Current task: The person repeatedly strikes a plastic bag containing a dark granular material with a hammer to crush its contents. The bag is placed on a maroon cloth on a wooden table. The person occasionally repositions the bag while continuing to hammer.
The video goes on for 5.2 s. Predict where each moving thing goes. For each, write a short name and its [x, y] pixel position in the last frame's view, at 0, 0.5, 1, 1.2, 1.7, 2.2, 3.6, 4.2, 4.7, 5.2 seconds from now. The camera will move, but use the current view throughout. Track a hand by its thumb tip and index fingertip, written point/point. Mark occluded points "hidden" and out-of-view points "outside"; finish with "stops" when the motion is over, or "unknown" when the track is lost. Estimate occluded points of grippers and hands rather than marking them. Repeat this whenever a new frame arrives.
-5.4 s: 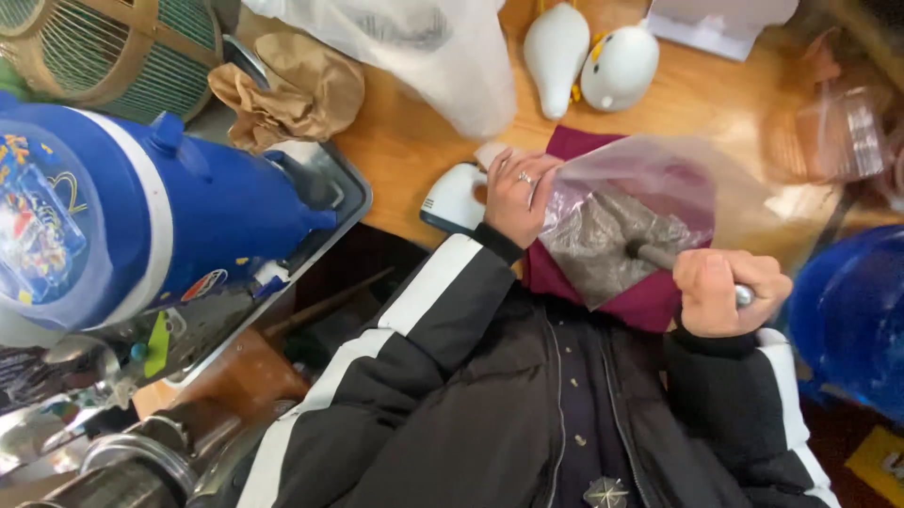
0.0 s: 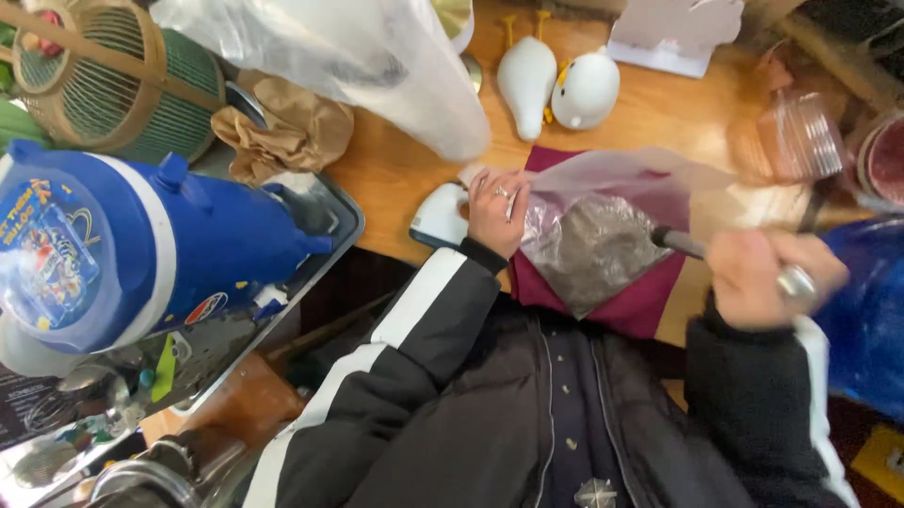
steel muddler-style hammer with black tip: [722, 257] [754, 275] [745, 282] [740, 293] [708, 259] [667, 226] [573, 229] [606, 242] [547, 259] [581, 290]
clear plastic bag of dark granules: [600, 229] [605, 227] [601, 228] [600, 234] [602, 227] [601, 227] [582, 212] [583, 216] [589, 220] [590, 225]
right hand: [743, 234]/[752, 277] [872, 290]/[885, 304] [797, 288]/[798, 323] [764, 273]/[770, 306] [751, 255]/[767, 274] [674, 193]/[696, 224] [561, 200]/[582, 241] [553, 216]/[579, 258] [532, 232]/[558, 270] [558, 262]/[588, 296]

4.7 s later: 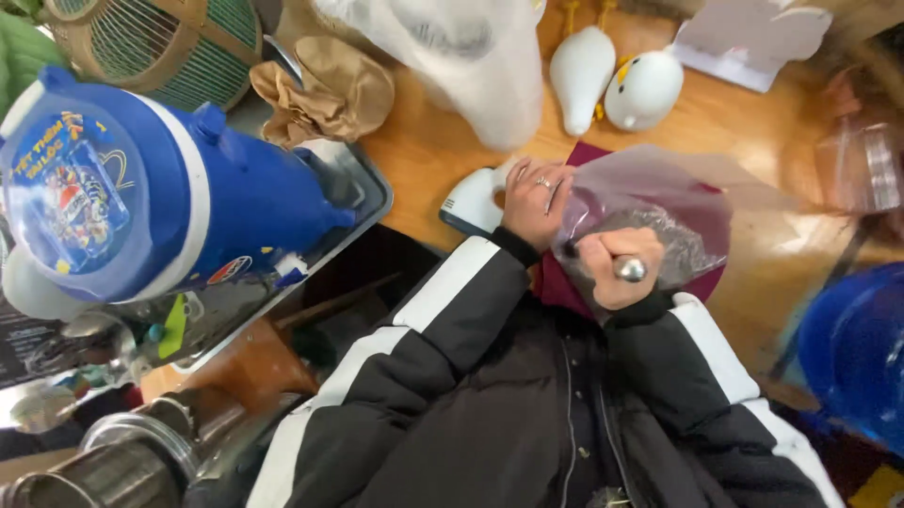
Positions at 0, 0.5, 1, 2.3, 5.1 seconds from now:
steel muddler-style hammer with black tip: [602, 260] [644, 298] [635, 296] [624, 332] [669, 340]
right hand: [591, 228]/[611, 273] [626, 265]/[647, 305] [638, 269]/[639, 304] [618, 330]/[654, 368] [656, 328]/[679, 369]

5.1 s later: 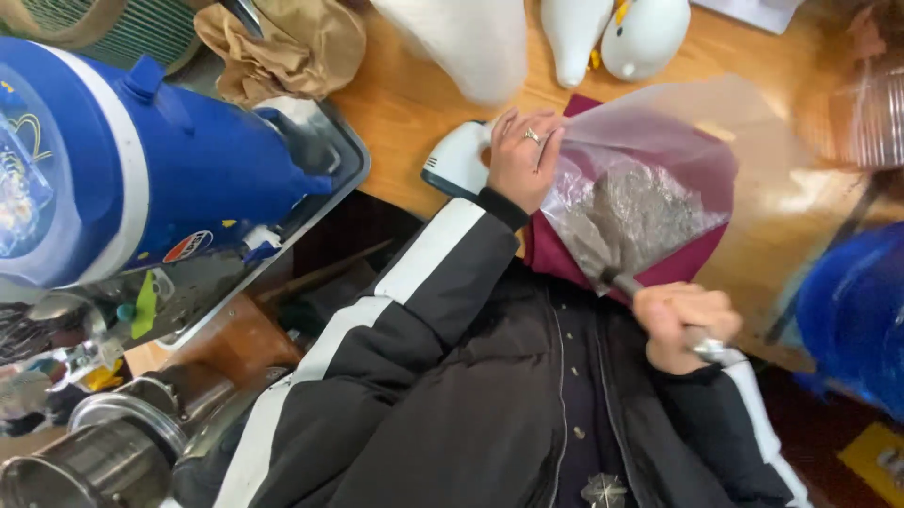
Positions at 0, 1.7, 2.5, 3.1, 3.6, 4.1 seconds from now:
steel muddler-style hammer with black tip: [661, 312] [674, 287] [698, 277] [674, 263] [710, 275] [639, 257]
right hand: [648, 301]/[672, 341] [672, 255]/[686, 305] [700, 260]/[706, 301] [672, 228]/[686, 267] [696, 233]/[687, 271] [624, 223]/[639, 276]

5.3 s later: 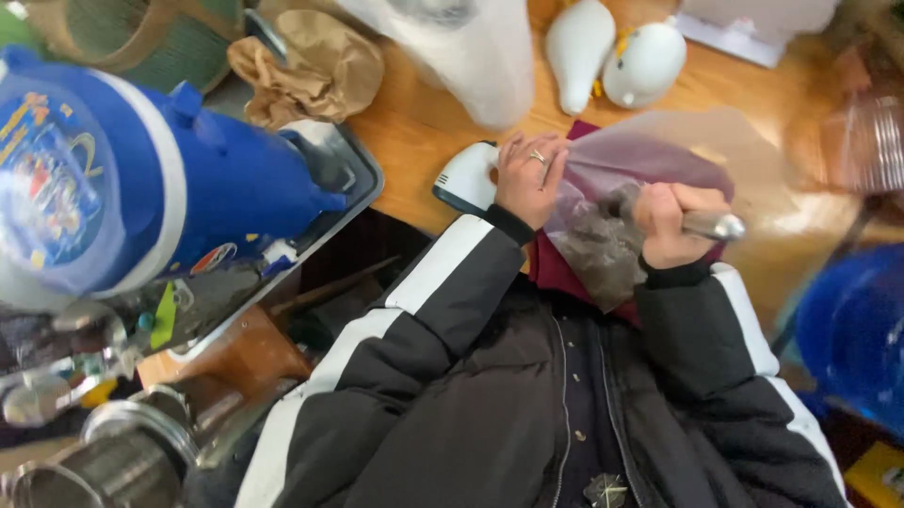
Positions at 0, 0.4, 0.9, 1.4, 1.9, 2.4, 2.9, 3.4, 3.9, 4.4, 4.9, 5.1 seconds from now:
steel muddler-style hammer with black tip: [678, 219] [699, 236] [673, 265] [697, 264] [730, 279] [710, 261] [824, 221] [825, 213] [806, 221] [802, 222] [830, 236] [898, 275]
clear plastic bag of dark granules: [627, 206] [624, 217] [634, 220] [642, 218] [642, 213] [640, 225] [661, 236] [667, 233] [665, 223] [677, 223] [683, 218] [695, 217]
left hand: [560, 163]/[566, 157] [561, 163]/[565, 153] [563, 167]/[566, 159] [566, 169]/[564, 159] [560, 166]/[567, 160] [559, 169]/[565, 163] [610, 165]/[627, 161] [625, 183]/[634, 170] [546, 188]/[536, 179] [598, 196]/[597, 188] [601, 198]/[602, 182] [602, 207]/[595, 199]
right hand: [659, 197]/[647, 224] [683, 197]/[674, 234] [657, 224]/[657, 255] [681, 238]/[679, 258] [706, 245]/[705, 288] [696, 228]/[694, 264] [769, 213]/[841, 186] [774, 204]/[779, 203] [766, 212]/[774, 205] [768, 210]/[773, 208] [808, 215]/[810, 207] [897, 242]/[890, 233]

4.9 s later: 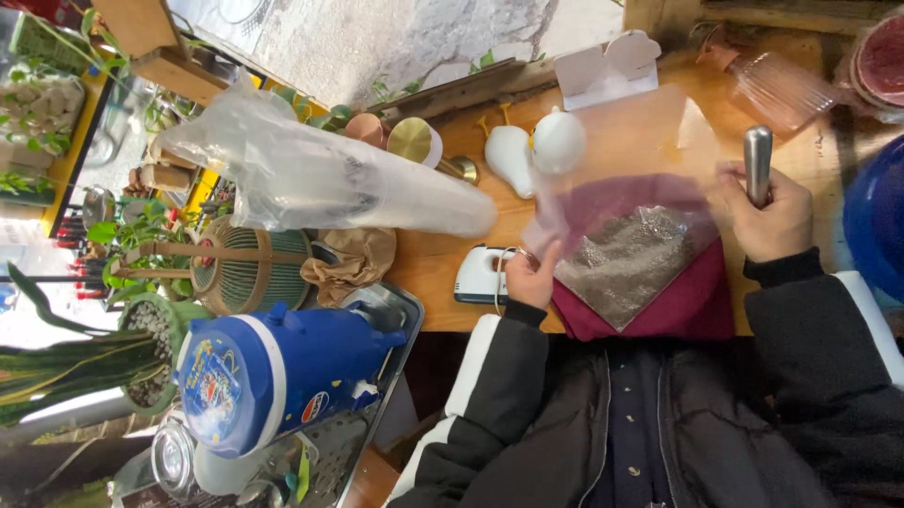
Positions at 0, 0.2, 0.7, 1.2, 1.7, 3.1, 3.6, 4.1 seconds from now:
steel muddler-style hammer with black tip: [759, 181] [817, 186] [704, 222] [707, 205] [689, 201] [657, 271] [685, 267] [718, 262]
clear plastic bag of dark granules: [629, 226] [641, 220] [626, 223] [626, 221] [631, 216] [610, 216] [615, 220] [602, 224]
left hand: [556, 241]/[554, 229] [563, 247]/[556, 244] [554, 239]/[562, 223] [556, 249]/[573, 240] [558, 250]/[569, 246] [548, 244]/[565, 232] [548, 244]/[559, 233] [544, 243]/[557, 230]
right hand: [727, 175]/[724, 168] [791, 162]/[782, 158] [703, 182]/[712, 221] [721, 166]/[725, 218] [663, 178]/[677, 223] [660, 270]/[683, 309] [701, 243]/[722, 272] [763, 266]/[756, 235]

